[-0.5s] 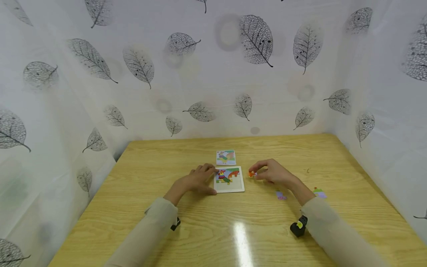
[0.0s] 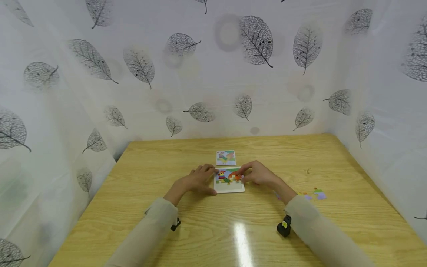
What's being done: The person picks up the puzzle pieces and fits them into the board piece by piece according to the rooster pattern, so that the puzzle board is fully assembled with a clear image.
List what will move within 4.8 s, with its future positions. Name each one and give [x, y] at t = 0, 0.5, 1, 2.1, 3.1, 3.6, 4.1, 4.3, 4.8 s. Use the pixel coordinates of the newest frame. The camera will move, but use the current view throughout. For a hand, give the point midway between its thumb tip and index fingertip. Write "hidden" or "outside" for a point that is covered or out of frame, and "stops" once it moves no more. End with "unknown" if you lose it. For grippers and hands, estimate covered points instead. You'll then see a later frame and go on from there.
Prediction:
lilac puzzle piece: [278, 195] [278, 195] [278, 195] [278, 195] [278, 195] [282, 196] [269, 190] [261, 185] [242, 182]
right hand: [239, 178] [236, 179] [235, 179] [261, 175] [280, 194] [280, 197] [269, 190] [261, 185] [242, 181]

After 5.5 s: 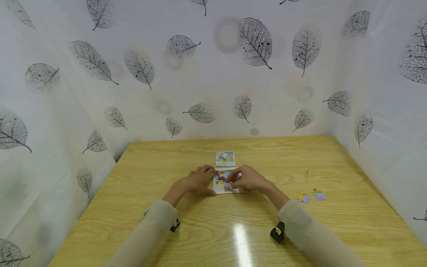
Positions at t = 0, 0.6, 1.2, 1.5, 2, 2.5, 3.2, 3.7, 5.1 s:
lilac puzzle piece: [228, 185] [220, 187] stops
yellow and lilac puzzle piece: [304, 198] [304, 198] [304, 198] [304, 198] [304, 198] [304, 198] [304, 198] [304, 198] [259, 181]
right hand: [229, 186] [220, 187] [220, 188] [219, 188] [222, 186] [250, 178] [291, 186] [301, 196] [258, 180]

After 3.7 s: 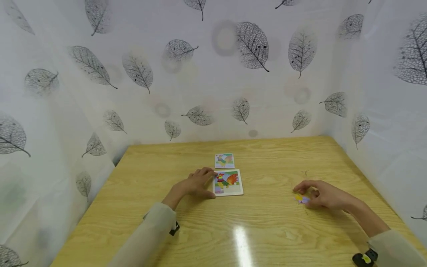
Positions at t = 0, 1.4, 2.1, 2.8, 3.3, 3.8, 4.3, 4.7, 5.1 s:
yellow and lilac puzzle piece: [302, 199] [258, 182] [231, 188] [226, 189] stops
right hand: [299, 197] [257, 182] [231, 189] [226, 190] [226, 191] [229, 187] [255, 181] [280, 180] [295, 182]

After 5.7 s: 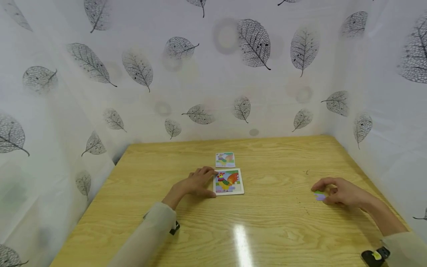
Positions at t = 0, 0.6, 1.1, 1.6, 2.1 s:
green and lilac puzzle piece: [320, 196] [301, 189] [283, 183] [263, 182] [245, 184]
right hand: [318, 195] [300, 189] [282, 183] [263, 182] [244, 185]

